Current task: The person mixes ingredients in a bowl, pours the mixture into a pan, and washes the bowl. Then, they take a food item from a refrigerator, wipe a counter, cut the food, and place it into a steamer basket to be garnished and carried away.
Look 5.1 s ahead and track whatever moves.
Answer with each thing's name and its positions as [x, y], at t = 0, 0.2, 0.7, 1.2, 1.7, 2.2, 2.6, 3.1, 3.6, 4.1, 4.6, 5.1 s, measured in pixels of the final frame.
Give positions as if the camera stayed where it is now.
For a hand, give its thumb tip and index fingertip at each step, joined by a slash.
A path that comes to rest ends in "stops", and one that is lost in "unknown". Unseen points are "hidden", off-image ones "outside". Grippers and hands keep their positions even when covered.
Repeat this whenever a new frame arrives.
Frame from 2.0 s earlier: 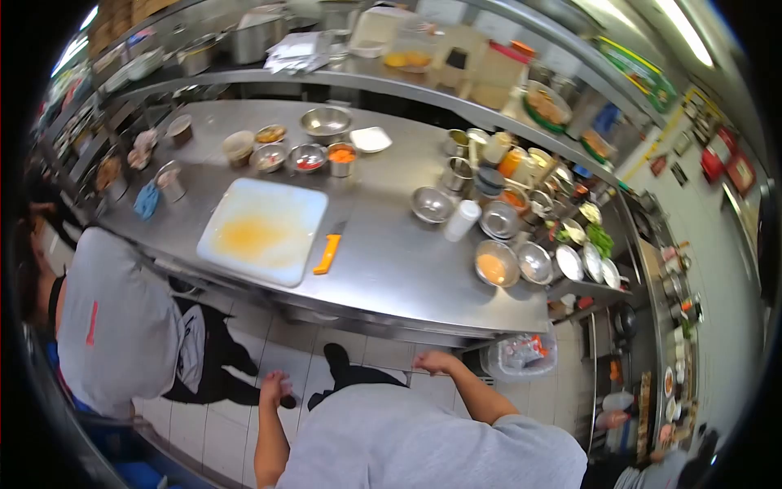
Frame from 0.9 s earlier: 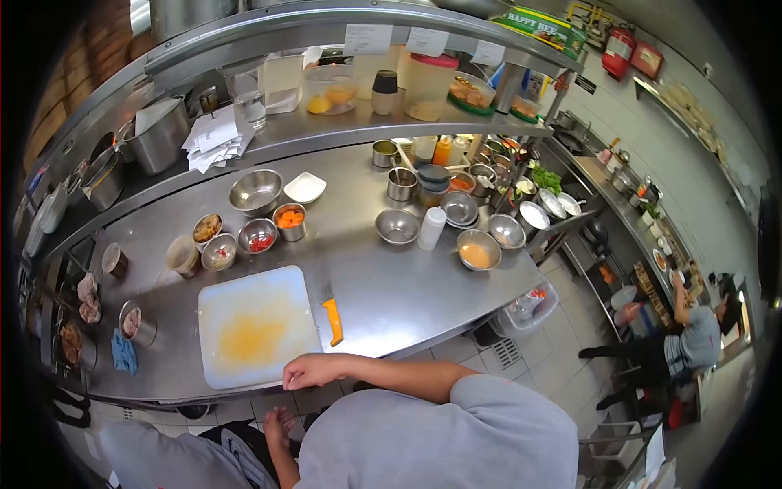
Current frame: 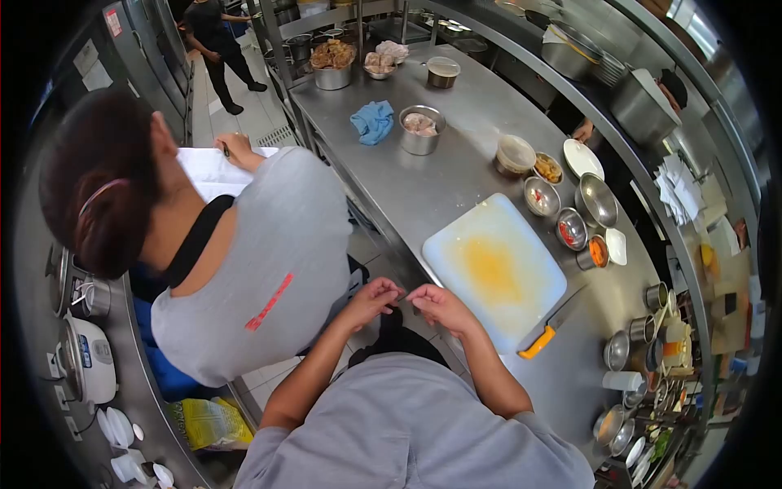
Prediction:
grey refrigerator door: hidden hidden [166, 99] [166, 99] [166, 99] [166, 99] [166, 99] [166, 99] [166, 99] [166, 99] [136, 48] [147, 28]
left hand: [393, 293]/[395, 290] [379, 263]/[382, 261] [326, 254]/[327, 258] [288, 227]/[294, 233] [252, 170]/[256, 166] [245, 140]/[248, 142] [218, 146]/[221, 148] [221, 167]/[220, 169] [204, 71]/[205, 72] [162, 36]/[161, 36] [140, 37]/[139, 39] [158, 26]/[156, 28]
right hand: [415, 301]/[410, 301] [417, 253]/[411, 255] [407, 204]/[402, 195] [361, 172]/[356, 169] [292, 120]/[292, 121] [250, 91]/[252, 92] [224, 77]/[226, 79] [241, 88]/[243, 90] [265, 79]/[266, 80] [242, 56]/[243, 57] [233, 53]/[234, 54] [182, 63]/[182, 64]

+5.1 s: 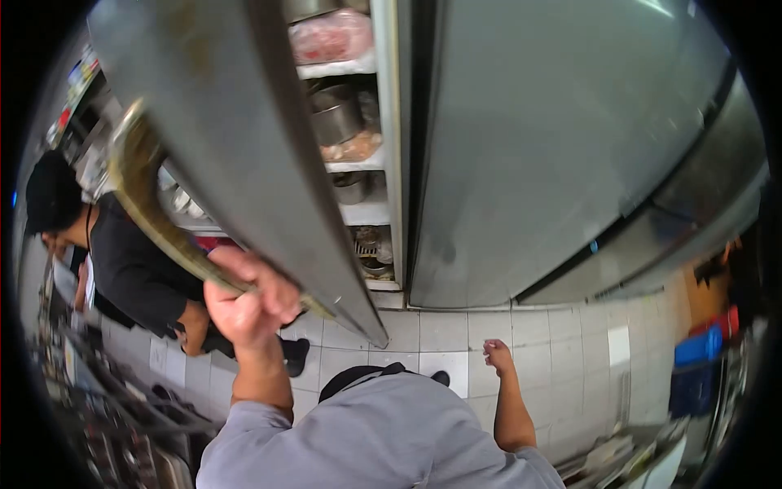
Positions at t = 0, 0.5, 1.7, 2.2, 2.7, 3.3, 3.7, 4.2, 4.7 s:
grey refrigerator door: [232, 141] [160, 268] [164, 318] [156, 299] [143, 294] [254, 163] [298, 130] [323, 133] [323, 133]
small plastic bag of orange-brown food: hidden hidden hidden [264, 115] [281, 231] [416, 310] [393, 315] [222, 324] [146, 321]
left hand: [249, 291]/[244, 266] [150, 386]/[140, 363] [147, 400]/[144, 387] [137, 392]/[134, 377] [122, 390]/[119, 370] [258, 325]/[208, 315] [373, 241]/[354, 211] [214, 328]/[208, 323] [135, 323]/[139, 318]
right hand: [483, 346]/[483, 344] [384, 260]/[380, 245] [292, 69]/[303, 65] [275, 112]/[271, 113] [292, 222]/[285, 218] [411, 307]/[400, 309] [380, 318]/[376, 316] [222, 310]/[220, 311] [147, 312]/[145, 310]

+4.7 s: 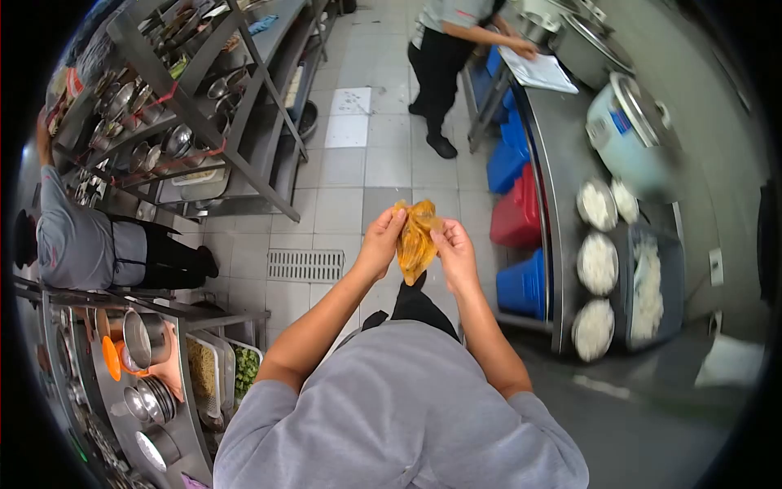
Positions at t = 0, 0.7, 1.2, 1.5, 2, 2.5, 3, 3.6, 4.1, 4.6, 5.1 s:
small plastic bag of orange-brown food: [415, 240] [346, 78] [337, 27] [334, 9] outside outside outside outside outside outside outside
steel pot of raw meat: hidden [255, 12] [255, 12] [255, 12] [255, 12] [246, 12] [232, 32] stops
blue cloth: [260, 24] [260, 24] [260, 24] [260, 24] [260, 24] [260, 24] [260, 24] [239, 20] [215, 28] [211, 39] [260, 31]
left hand: [402, 214]/[414, 213] [343, 75]/[339, 76] [358, 8]/[357, 9] outside outside [257, 3]/[253, 3] [241, 18]/[240, 19] [250, 12]/[242, 14] [222, 24]/[217, 24] [215, 31]/[208, 35] [266, 23]/[258, 25]
right hand: [432, 235]/[433, 222] [345, 78]/[343, 73] [351, 14]/[351, 9] outside outside outside outside outside outside outside outside

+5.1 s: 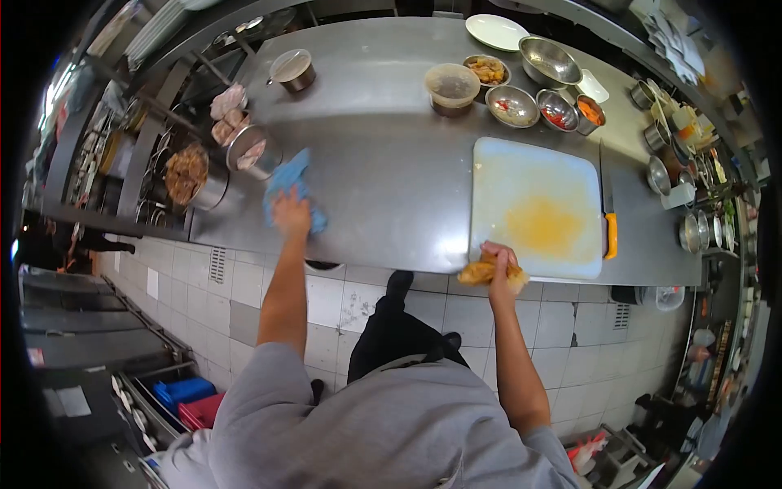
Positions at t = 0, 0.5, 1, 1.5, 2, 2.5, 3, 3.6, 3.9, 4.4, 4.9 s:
small plastic bag of orange-brown food: [486, 273] [547, 373] [550, 407] [597, 369] [604, 375] [627, 354] [617, 356] [625, 320] [636, 309] [598, 227] [581, 216]
blue cloth: [291, 192] [418, 174] [401, 291] [496, 154] [455, 314] [500, 194] [473, 211] [553, 205] [580, 234] [413, 197] [404, 204]
left hand: [307, 198]/[298, 183] [433, 185]/[433, 165] [400, 282]/[406, 276] [508, 167]/[506, 153] [487, 295]/[487, 290] [530, 206]/[531, 201] [495, 225]/[498, 216] [579, 219]/[582, 209] [598, 244]/[597, 246] [446, 213]/[442, 194] unknown
right hand: [504, 251]/[490, 253] [569, 363]/[557, 364] [575, 405]/[567, 403] [618, 364]/[610, 364] [624, 367]/[617, 369] [646, 343]/[640, 347] [633, 342]/[628, 347] [648, 304]/[640, 308] [663, 292]/[653, 295] [609, 212]/[606, 210] [591, 214]/[591, 188]

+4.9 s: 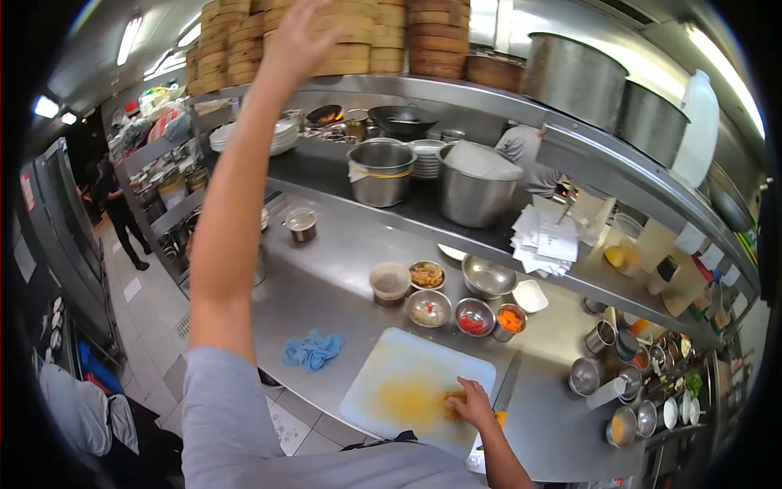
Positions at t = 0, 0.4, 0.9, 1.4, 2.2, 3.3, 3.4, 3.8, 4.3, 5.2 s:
small plastic bag of orange-brown food: [453, 405] [464, 406] [464, 406] [464, 406] [464, 406] [464, 406] [464, 406] [471, 410] [499, 422] [489, 427]
bamboo steamer basket: [305, 17] [338, 1] [384, 60] [426, 388] stops
small white dish: [426, 145] [426, 145] [426, 145] [426, 145] hidden [426, 384] stops
knife with orange handle: [503, 401] [503, 401] [503, 401] [503, 401] [503, 401] [503, 405] [503, 409] [518, 447] [518, 447] [482, 474]
left hand: [335, 34]/[324, 6] outside [386, 127]/[353, 104] [419, 402]/[415, 385] [427, 142]/[424, 141] [422, 405]/[425, 394] [430, 409]/[436, 396] [471, 400]/[473, 397] [486, 425]/[484, 420] [467, 417]/[467, 415]
right hand: [452, 401]/[460, 381] [505, 416]/[508, 408] [518, 402]/[518, 396] [512, 403]/[510, 396] [531, 469]/[531, 464] [493, 433]/[509, 417] [494, 437]/[512, 420] [508, 471]/[515, 462] [515, 470]/[519, 462] outside/[493, 478]

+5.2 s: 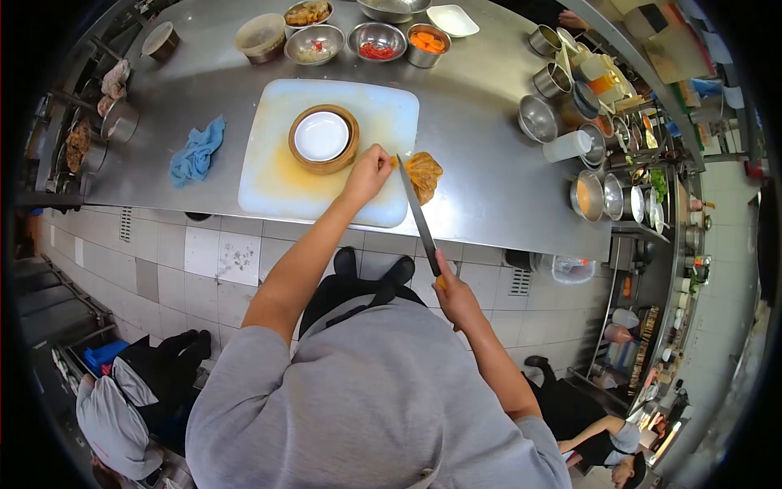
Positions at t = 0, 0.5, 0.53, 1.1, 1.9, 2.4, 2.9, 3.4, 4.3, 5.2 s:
small plastic bag of orange-brown food: [422, 175] [425, 177] [426, 177] [431, 168] [310, 135] [314, 137] [317, 137] [309, 136] [316, 129] [322, 127]
knife with orange handle: [428, 242] [464, 189] [464, 188] [468, 167] stops
left hand: [389, 165]/[388, 162] [412, 176]/[410, 166] [412, 176]/[410, 167] [419, 163]/[418, 157] [302, 144]/[300, 135] [301, 143]/[299, 137] [298, 130]/[298, 131] [310, 139]/[312, 129] [316, 141]/[308, 140] [322, 129]/[326, 128]
right hand: [436, 284]/[442, 249] [466, 210]/[475, 190] [466, 208]/[475, 189] [446, 166]/[417, 163] [322, 145]/[319, 126] [336, 139]/[336, 133] [329, 125]/[332, 117] [319, 132]/[319, 126] [318, 114]/[318, 118] [321, 103]/[319, 105]

